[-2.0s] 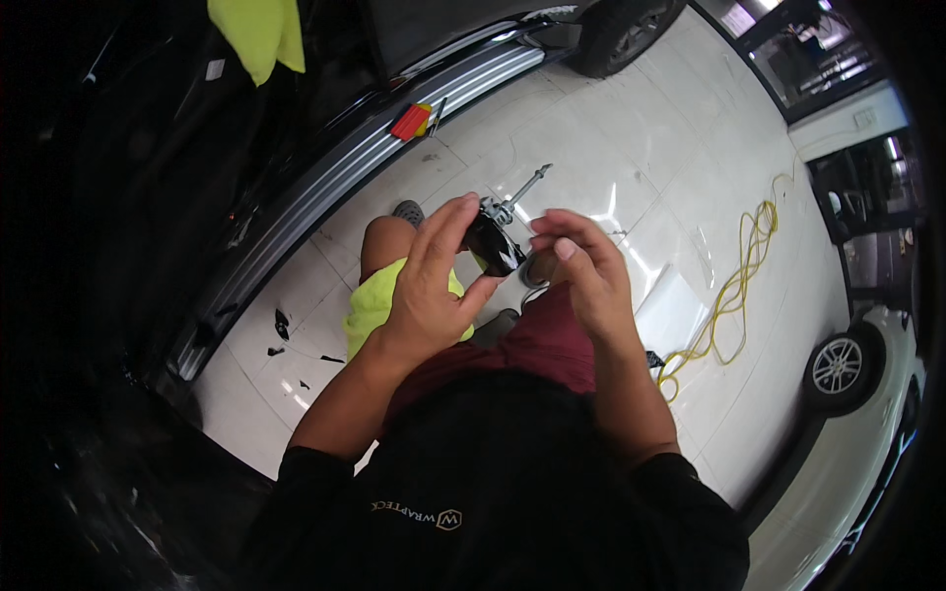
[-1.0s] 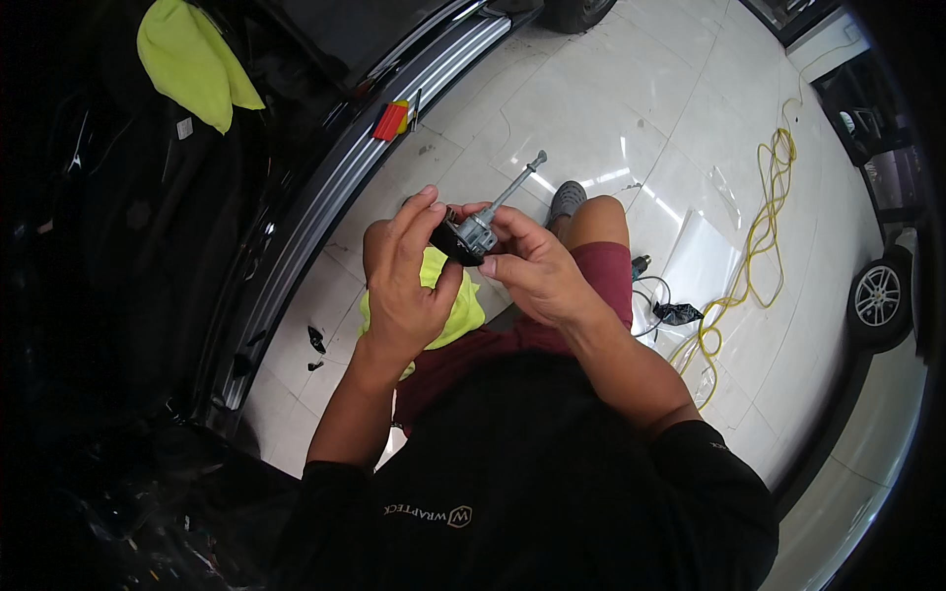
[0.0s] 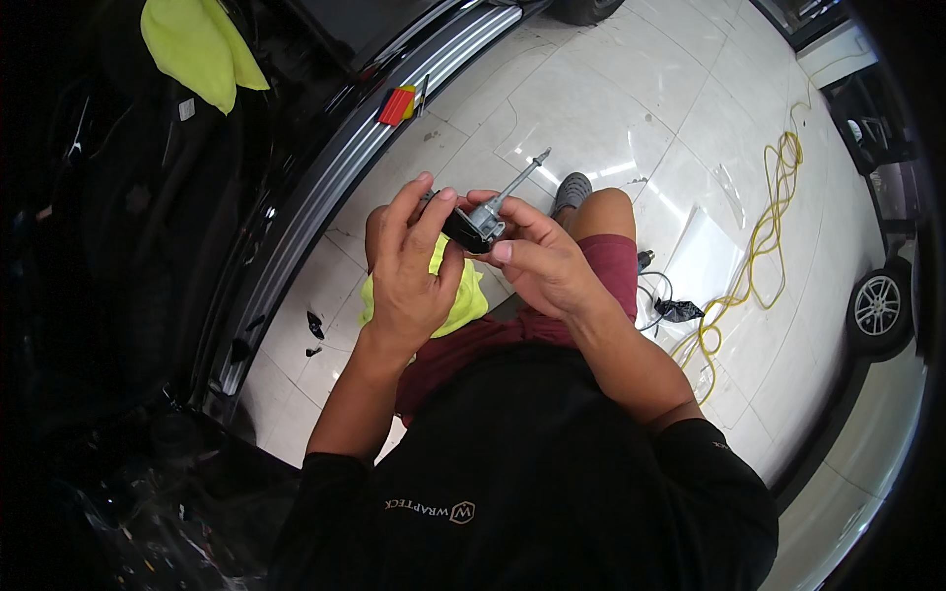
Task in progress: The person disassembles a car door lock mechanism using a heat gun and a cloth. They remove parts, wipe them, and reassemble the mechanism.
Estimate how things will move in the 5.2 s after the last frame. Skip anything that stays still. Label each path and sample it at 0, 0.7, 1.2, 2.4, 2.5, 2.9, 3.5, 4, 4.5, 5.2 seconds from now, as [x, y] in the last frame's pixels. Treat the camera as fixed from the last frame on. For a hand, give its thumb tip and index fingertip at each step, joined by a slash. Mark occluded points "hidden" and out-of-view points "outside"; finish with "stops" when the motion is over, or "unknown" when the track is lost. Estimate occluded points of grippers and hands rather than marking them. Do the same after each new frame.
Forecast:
door lock cylinder with glossy black cap: [473, 225] [465, 219] [451, 223] [491, 215] [485, 221] [434, 224] [427, 229] [465, 241] [470, 235] [464, 224]
left hand: [447, 240]/[450, 190] [463, 242]/[445, 196] [458, 247]/[422, 185] [456, 268]/[439, 232] [474, 273]/[456, 232] [411, 229]/[443, 210] [385, 227]/[448, 217] [445, 247]/[469, 221] [463, 248]/[462, 214] [422, 232]/[426, 198]
right hand: [498, 247]/[470, 198] [508, 215]/[465, 216] [490, 244]/[479, 208] [496, 246]/[503, 188] [491, 248]/[499, 192] [495, 250]/[498, 200] [514, 218]/[504, 191] [498, 214]/[478, 211] [508, 206]/[489, 208] [515, 199]/[493, 198]

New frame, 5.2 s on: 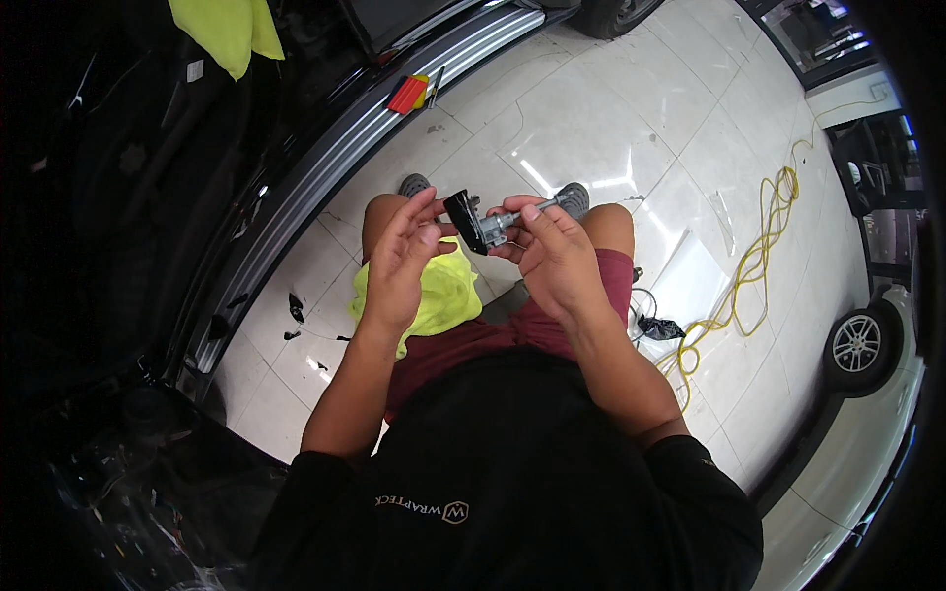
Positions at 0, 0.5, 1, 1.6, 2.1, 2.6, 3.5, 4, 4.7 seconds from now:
door lock cylinder with glossy black cap: [476, 225] [475, 226] [445, 228] [425, 206] [422, 213] [492, 235] [515, 239] [509, 228] [494, 239]
yellow-green microfiber cloth: [429, 293] [429, 293] [429, 293] [429, 293] [429, 293] [429, 293] [387, 247] [385, 223] [482, 275]
left hand: [433, 229]/[439, 194] [463, 247]/[451, 203] [438, 231]/[446, 205] [430, 233]/[433, 182] [439, 254]/[438, 171] [492, 262]/[473, 209] [348, 232]/[382, 216] [304, 208]/[357, 173] [462, 197]/[498, 200]
right hand: [532, 206]/[509, 203] [519, 215]/[494, 217] [477, 234]/[448, 245] [595, 303]/[619, 267] [589, 269]/[623, 236] [505, 245]/[498, 222] [553, 221]/[491, 233] [520, 243]/[503, 215] [529, 227]/[515, 223]

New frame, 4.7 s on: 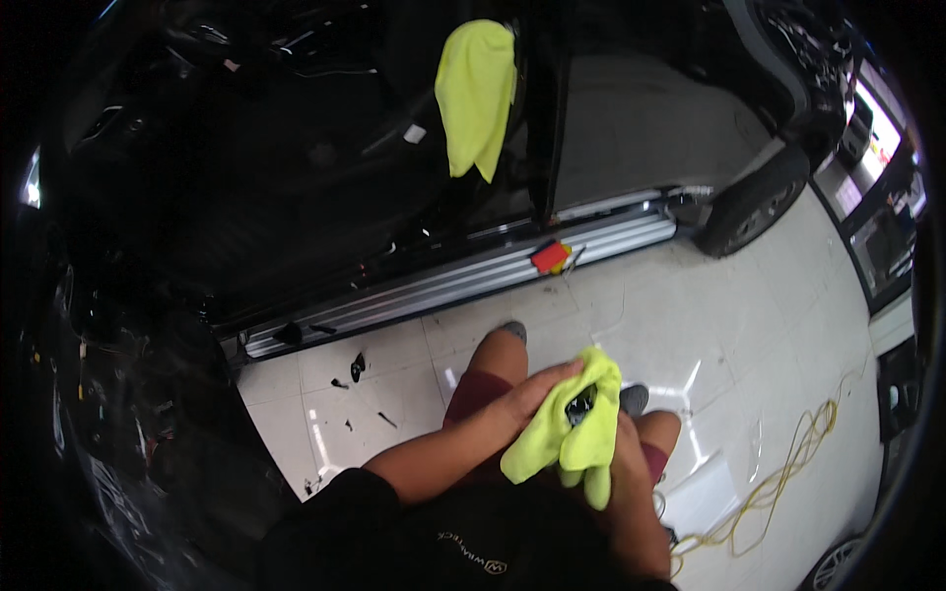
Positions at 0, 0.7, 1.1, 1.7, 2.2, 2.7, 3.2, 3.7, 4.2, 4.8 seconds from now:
yellow-green microfiber cloth: [571, 426] [578, 413] [604, 447] [564, 428] [506, 347] [519, 392] [569, 399] [585, 368] [553, 378] [557, 386]
left hand: [580, 367]/[601, 379] [591, 382]/[597, 370] [618, 424]/[626, 405] [573, 385]/[586, 381] [487, 328]/[501, 317] [499, 356]/[525, 349] [565, 368]/[580, 351] [567, 348]/[581, 329] [546, 346]/[565, 348] [547, 357]/[567, 352]
right hand: [607, 406]/[596, 399] [599, 410]/[597, 389] [629, 433]/[621, 416] [580, 422]/[585, 398] [525, 345]/[522, 325] [528, 388]/[538, 358] [581, 381]/[582, 363] [599, 354]/[592, 342] [560, 371]/[565, 344] [577, 345]/[567, 330]

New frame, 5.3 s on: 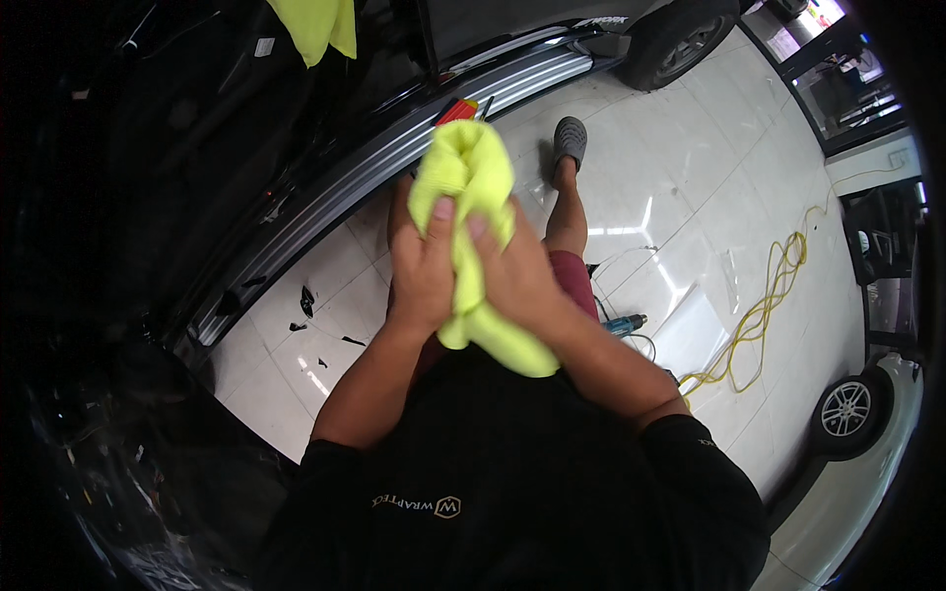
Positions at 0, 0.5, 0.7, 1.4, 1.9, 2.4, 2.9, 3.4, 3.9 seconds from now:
door lock cylinder with glossy black cap: hidden [452, 243] [464, 243] [506, 244] [535, 245] [472, 283] [481, 228] [404, 175] [406, 156]
yellow-green microfiber cloth: [470, 229] [491, 239] [464, 241] [469, 231] [479, 199] [427, 270] [402, 322] [398, 350] [398, 350]
left hand: [441, 199]/[465, 185] [414, 197]/[445, 182] [433, 206]/[450, 192] [434, 207]/[463, 197] [489, 218]/[495, 192] [408, 256]/[427, 248] [359, 302]/[346, 274] [398, 168]/[411, 162] [405, 150]/[411, 134]
right hand: [473, 214]/[469, 195] [519, 185]/[478, 175] [468, 223]/[458, 191] [483, 178]/[455, 182] [514, 272]/[526, 225] [483, 303]/[475, 276] [490, 245]/[479, 224] [471, 143]/[468, 140] [489, 124]/[500, 122]

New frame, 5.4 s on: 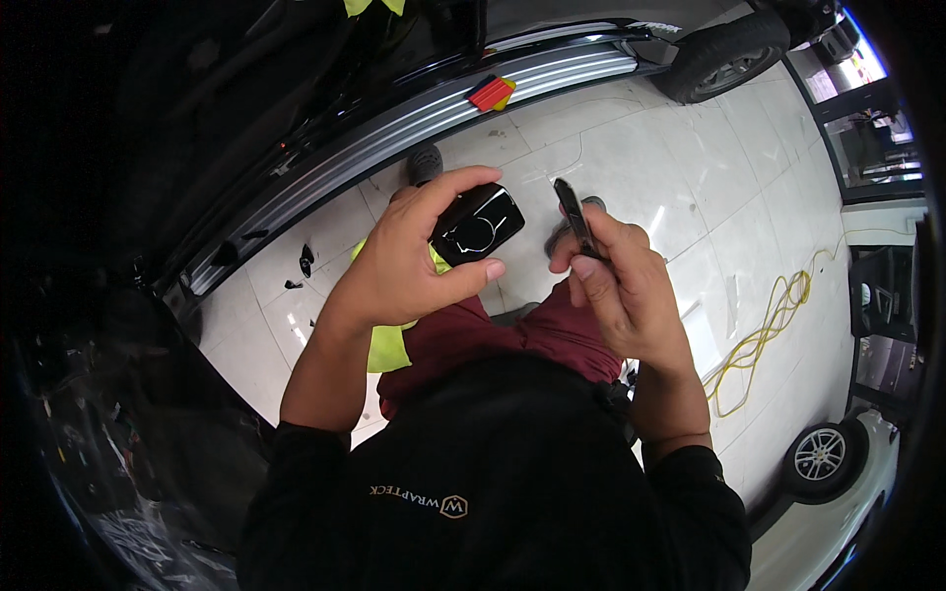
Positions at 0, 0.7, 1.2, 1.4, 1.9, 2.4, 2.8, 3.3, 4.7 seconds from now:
door lock cylinder with glossy black cap: [476, 225] [466, 227] [494, 249] [510, 228] [476, 201] [457, 194] [465, 211] [457, 204] [447, 213]
slim utility knife: [575, 219] [541, 227] [550, 234] [565, 223] [521, 224] [536, 202] [538, 210] [535, 205] [543, 185]
left hand: [486, 272]/[490, 176] [480, 275]/[494, 186] [499, 280]/[513, 224] [511, 249]/[508, 199] [437, 189]/[493, 176] [409, 155]/[492, 186] [418, 167]/[501, 204] [413, 166]/[488, 193] [420, 189]/[463, 203]
right hand: [580, 263]/[567, 205] [570, 254]/[555, 223] [520, 289]/[533, 218] [516, 266]/[538, 214] [481, 252]/[512, 210] [566, 231]/[550, 193] [583, 246]/[560, 201] [570, 237]/[557, 203] [560, 214]/[552, 178]

